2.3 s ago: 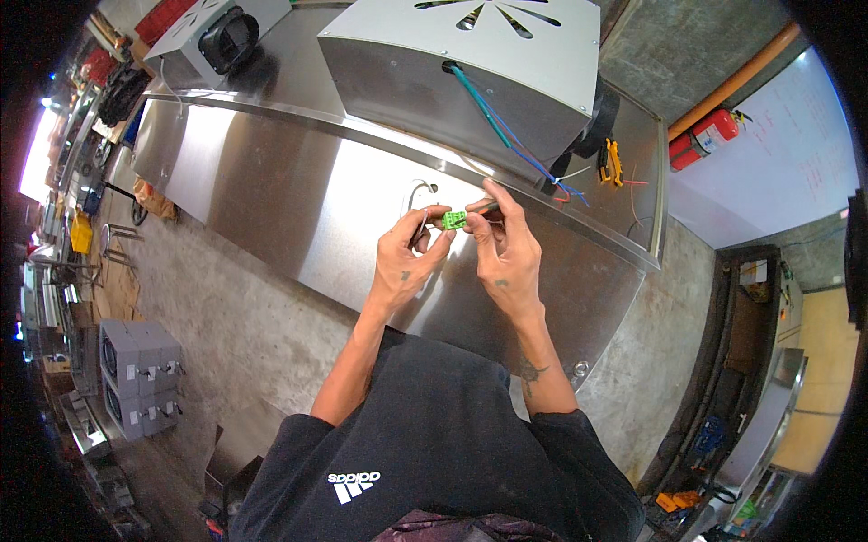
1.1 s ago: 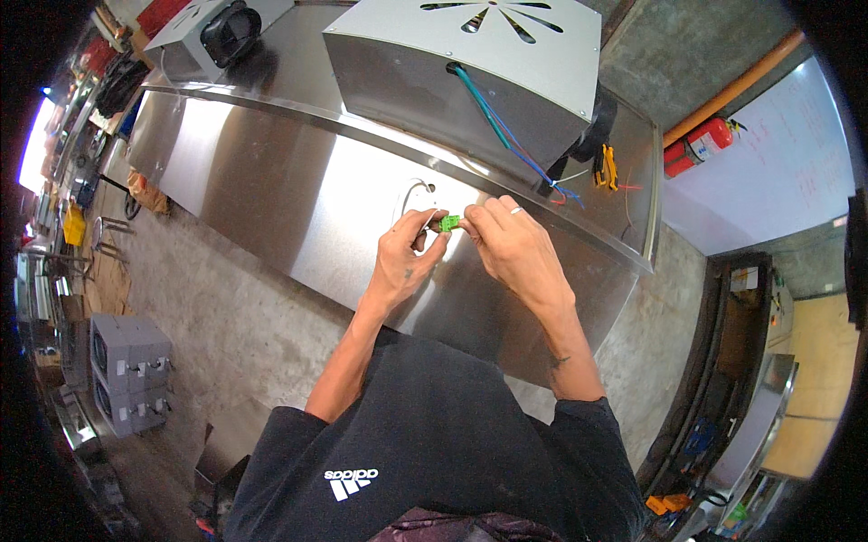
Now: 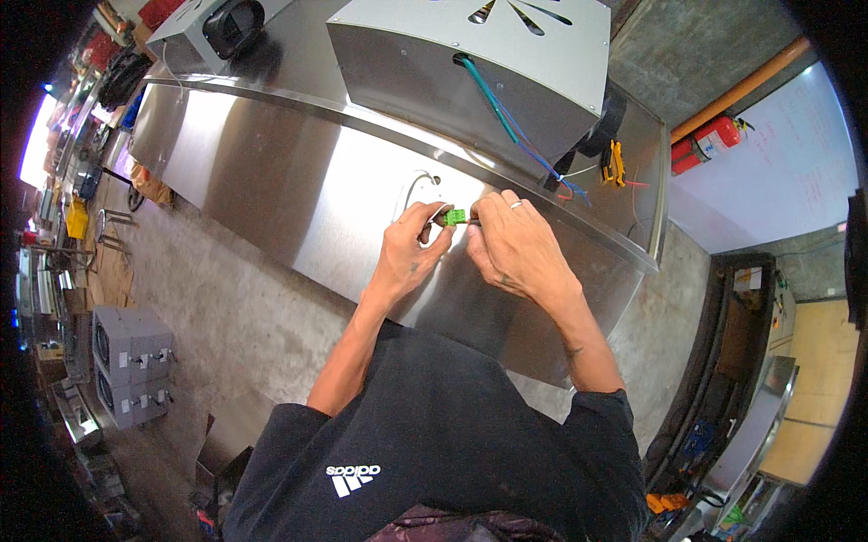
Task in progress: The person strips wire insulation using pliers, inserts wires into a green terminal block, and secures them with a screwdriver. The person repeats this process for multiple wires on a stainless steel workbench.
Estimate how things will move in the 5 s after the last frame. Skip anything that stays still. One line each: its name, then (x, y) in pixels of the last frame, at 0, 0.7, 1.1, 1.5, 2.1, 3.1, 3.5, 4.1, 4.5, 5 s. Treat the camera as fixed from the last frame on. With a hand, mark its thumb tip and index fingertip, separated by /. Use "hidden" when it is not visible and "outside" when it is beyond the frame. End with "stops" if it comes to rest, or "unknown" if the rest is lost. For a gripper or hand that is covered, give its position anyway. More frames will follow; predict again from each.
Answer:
small screwdriver: (471, 221) (462, 220) (466, 219) (472, 221) (467, 224) (468, 224) (470, 226) (472, 222) (468, 212) (477, 201)
right hand: (468, 229)/(483, 220) (466, 225)/(483, 219) (468, 224)/(482, 216) (470, 227)/(485, 220) (475, 229)/(488, 224) (474, 230)/(488, 220) (479, 237)/(491, 232) (479, 228)/(496, 229) (467, 210)/(456, 215) (461, 203)/(457, 214)

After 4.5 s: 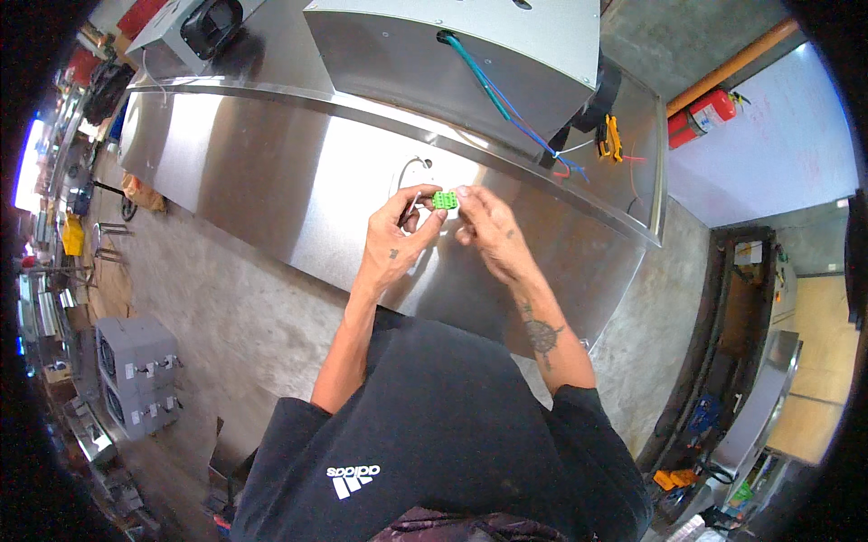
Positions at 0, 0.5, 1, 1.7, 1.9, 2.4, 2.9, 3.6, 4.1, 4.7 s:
green terminal block: (445, 201) (448, 197) (449, 198) (446, 192) (443, 193) (442, 187) stops
small screwdriver: (462, 194) (471, 182) (464, 183) (460, 178) (459, 177) (458, 170) (448, 172) (452, 174) stops
left hand: (439, 215)/(436, 191) (437, 209)/(434, 202) (424, 196)/(422, 186) (402, 193)/(411, 185) (408, 191)/(412, 188) (414, 200)/(408, 191) (413, 184)/(413, 170) (400, 196)/(404, 183) (398, 195)/(402, 185) (405, 195)/(407, 183)
right hand: (461, 192)/(450, 198) (454, 186)/(451, 197) (458, 190)/(451, 205) (455, 181)/(449, 199) (453, 182)/(447, 199) (451, 175)/(445, 196) (441, 179)/(436, 197) (446, 175)/(442, 195) stops

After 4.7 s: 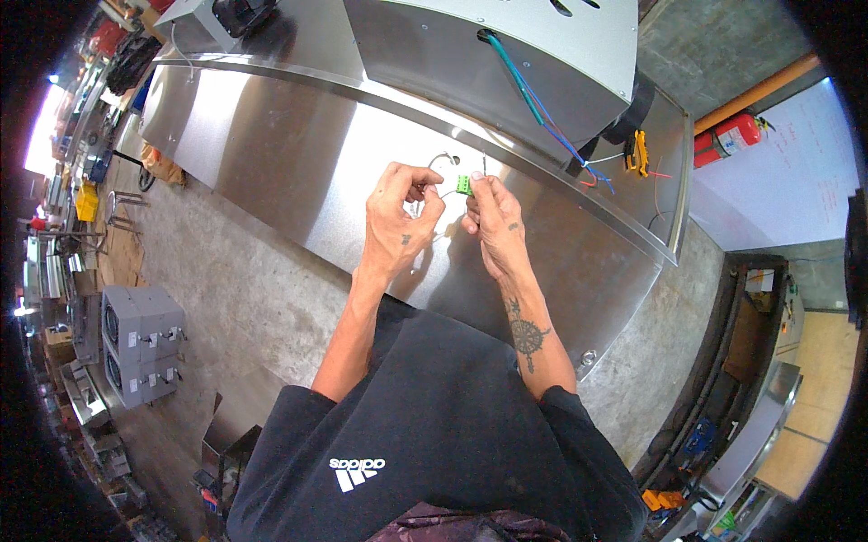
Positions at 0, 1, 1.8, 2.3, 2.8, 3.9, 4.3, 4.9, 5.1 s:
green terminal block: (464, 184) (463, 185) (461, 185) (461, 189) (464, 189) (463, 198) (461, 197) (460, 197) (464, 204)
small screwdriver: (484, 169) (481, 168) (484, 168) (495, 182) (499, 205) (478, 204) (477, 204) (486, 206) (479, 207)
left hand: (432, 190)/(436, 178) (449, 189)/(444, 182) (450, 193)/(445, 178) (458, 204)/(454, 180) (458, 204)/(454, 180) (455, 212)/(456, 189) (454, 211)/(455, 188) (451, 211)/(453, 189) (456, 216)/(459, 193)
right hand: (475, 172)/(467, 187) (477, 174)/(464, 189) (475, 173)/(463, 185) (496, 181)/(487, 187) (491, 210)/(497, 198) (488, 213)/(496, 206) (489, 214)/(496, 207) (487, 210)/(499, 207) (492, 207)/(504, 206)

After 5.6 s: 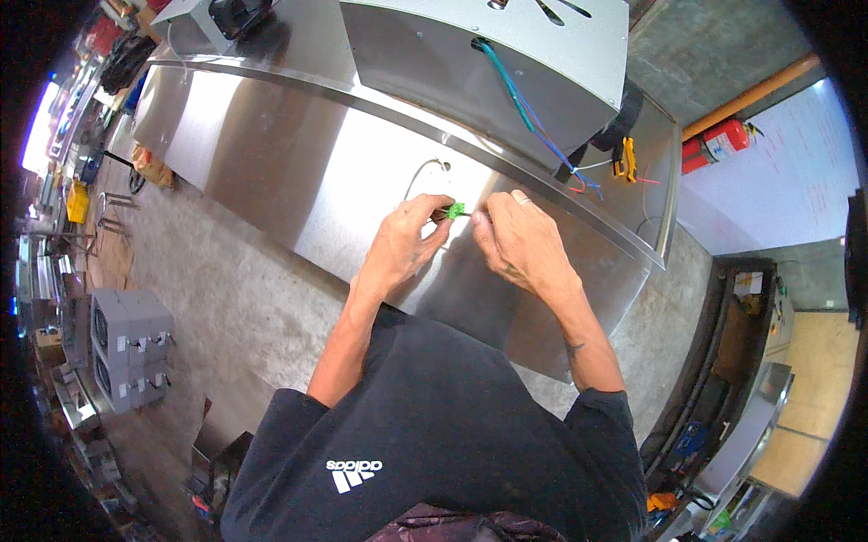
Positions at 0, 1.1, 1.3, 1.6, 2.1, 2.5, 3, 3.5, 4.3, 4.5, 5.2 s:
green terminal block: (454, 210) (456, 219) (458, 219) (461, 221) (460, 220) (460, 217) (449, 204) (463, 202) (470, 206) (469, 214) (478, 206)
small screwdriver: (469, 215) (472, 221) (471, 222) (472, 225) (476, 225) (477, 227) (470, 196) (481, 194) (483, 204) (480, 196) (495, 189)
grey cable with thin wires: (412, 180) (410, 183) (410, 184) (412, 184) (411, 184) (411, 185) (420, 174) (424, 172) (423, 184) (427, 189) (431, 181)
right hand: (482, 219)/(492, 214) (476, 227)/(487, 222) (482, 232)/(485, 221) (477, 238)/(487, 228) (483, 222)/(501, 240) (487, 214)/(489, 250) (463, 199)/(455, 207) (472, 195)/(465, 207) (481, 196)/(469, 204) (480, 200)/(458, 201) (489, 194)/(469, 195)

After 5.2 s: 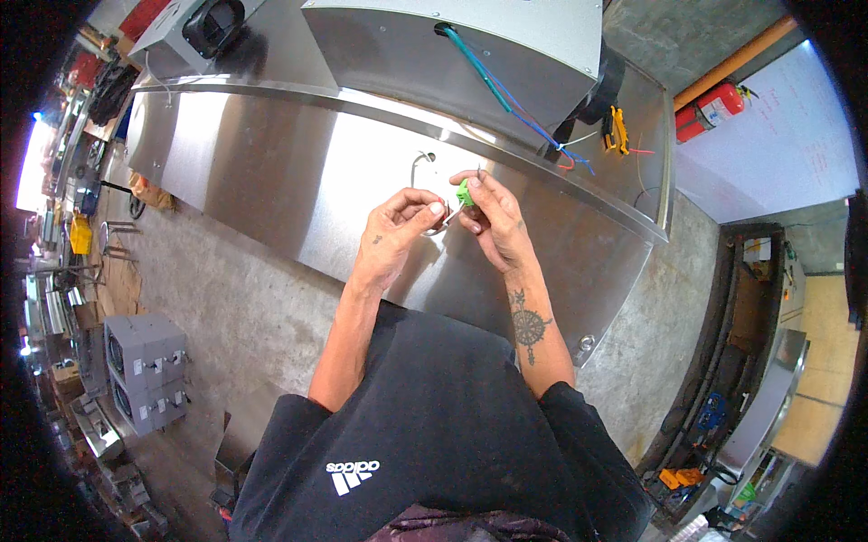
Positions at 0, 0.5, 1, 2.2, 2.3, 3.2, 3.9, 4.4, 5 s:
green terminal block: (464, 194) (460, 195) (461, 194) (461, 193) (461, 193) (454, 195) (453, 199) (446, 192) (447, 190)
small screwdriver: (479, 175) (476, 172) (478, 171) (476, 170) (476, 170) (471, 174) (463, 180) (484, 208) (484, 209)
left hand: (436, 208)/(439, 201) (438, 213)/(441, 201) (439, 207)/(438, 195) (443, 208)/(444, 196) (444, 207)/(444, 195) (446, 208)/(436, 190) (449, 216)/(451, 184) (444, 209)/(445, 176) (444, 207)/(445, 175)
right hand: (472, 181)/(453, 184) (468, 182)/(451, 186) (469, 180)/(452, 183) (470, 177)/(452, 183) (470, 178)/(453, 183) (451, 187)/(446, 186) (458, 190)/(456, 175) (477, 214)/(480, 200) (473, 210)/(477, 199)

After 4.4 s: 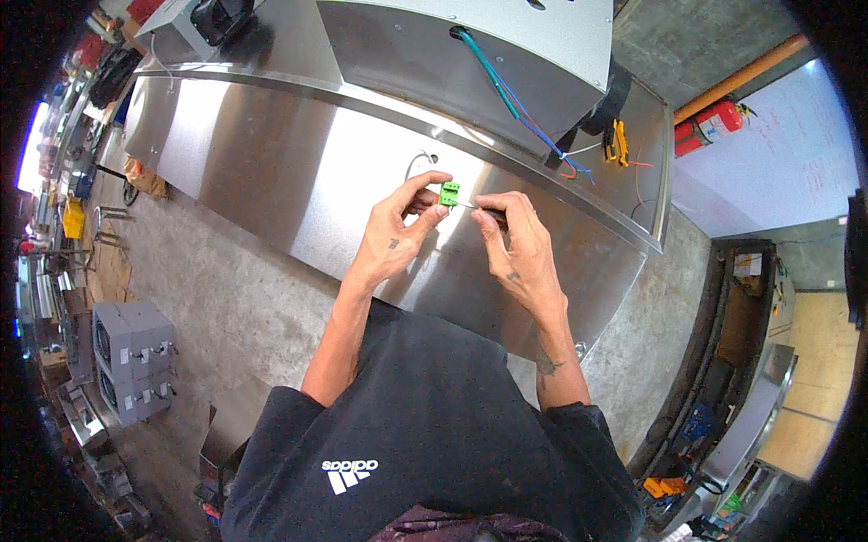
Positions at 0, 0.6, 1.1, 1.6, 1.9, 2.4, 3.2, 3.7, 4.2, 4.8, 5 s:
green terminal block: (449, 194) (450, 192) (450, 195) (449, 195) (452, 197) (448, 199) (471, 203) (472, 204) (475, 206) (478, 206) (479, 212)
small screwdriver: (487, 211) (486, 212) (483, 211) (480, 209) (474, 207) (467, 208) (501, 207) (497, 211) (506, 218) stops
grey cable with thin wires: (410, 167) (409, 167) (408, 169) (408, 168) (407, 169) (422, 221) (393, 223) stops
left hand: (446, 211)/(448, 178) (445, 209)/(448, 177) (446, 211)/(449, 178) (448, 212)/(448, 179) (449, 212)/(451, 179) (444, 214)/(448, 183) (469, 216)/(472, 193) (469, 218)/(472, 192) (473, 221)/(476, 195) stops
right hand: (480, 217)/(483, 204) (476, 213)/(480, 203) (474, 212)/(482, 207) (475, 209)/(484, 206) (476, 211)/(483, 208) (480, 216)/(486, 209) (512, 213)/(518, 210) (509, 216)/(512, 210) (512, 218)/(517, 217) (513, 227)/(519, 223) (515, 226)/(524, 223)

